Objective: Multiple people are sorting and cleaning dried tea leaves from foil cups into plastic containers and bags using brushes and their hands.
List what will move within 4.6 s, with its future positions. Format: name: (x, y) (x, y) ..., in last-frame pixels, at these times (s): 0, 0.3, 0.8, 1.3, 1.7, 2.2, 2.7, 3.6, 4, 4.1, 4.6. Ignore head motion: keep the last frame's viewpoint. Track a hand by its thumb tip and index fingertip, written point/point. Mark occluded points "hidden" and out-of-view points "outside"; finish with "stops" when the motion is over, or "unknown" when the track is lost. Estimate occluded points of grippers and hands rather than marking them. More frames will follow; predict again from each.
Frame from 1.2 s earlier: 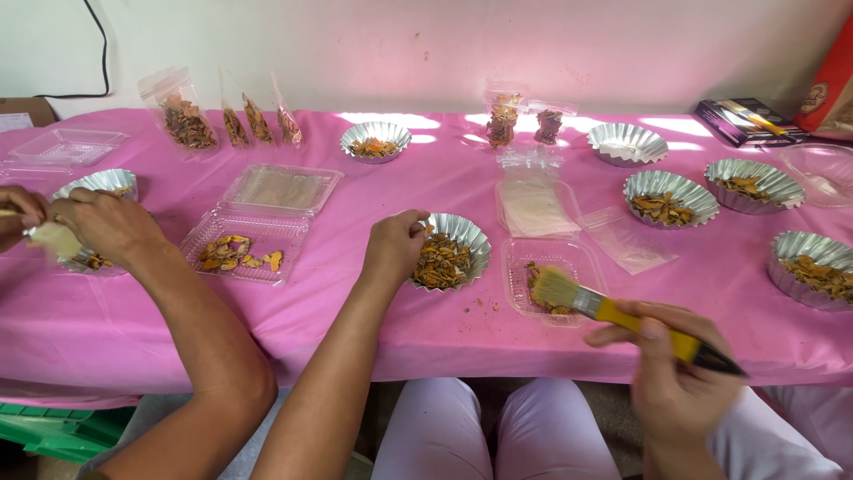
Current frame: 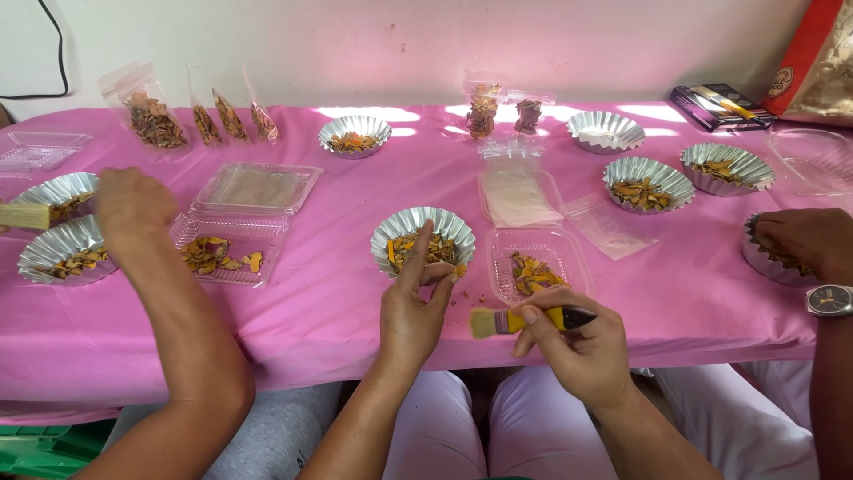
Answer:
yellow-handled paintbrush: (532, 320) (517, 310) (528, 325) (543, 340) (610, 367) (590, 357) (687, 337) (686, 348) (652, 342) (643, 340) (576, 291)
small orange dried leaf piece: (460, 271) (489, 287) (503, 319) (508, 342) (481, 306) (472, 306) hidden hidden hidden hidden hidden
long orange dried leaf piece: (391, 251) (391, 251) (391, 251) (391, 251) (391, 251) (391, 251) (391, 251) (410, 245) (417, 243) (417, 238) (460, 249)
left hand: (451, 280)/(423, 224) (480, 293)/(469, 252) (493, 316)/(495, 281) (500, 352)/(513, 347) (473, 314)/(478, 306) (467, 310)/(472, 307) (511, 270)/(501, 281) (391, 245)/(401, 248) (393, 238)/(408, 247) (392, 240)/(406, 246) (448, 265)/(452, 260)
right hand: (525, 308)/(519, 310) (505, 303)/(503, 278) (511, 317)/(508, 316) (522, 366)/(519, 346) (647, 423)/(606, 374) (592, 373)/(586, 356) (694, 333)/(688, 328) (698, 334)/(686, 334) (661, 333)/(652, 333) (652, 335)/(648, 332) (592, 284)/(583, 284)

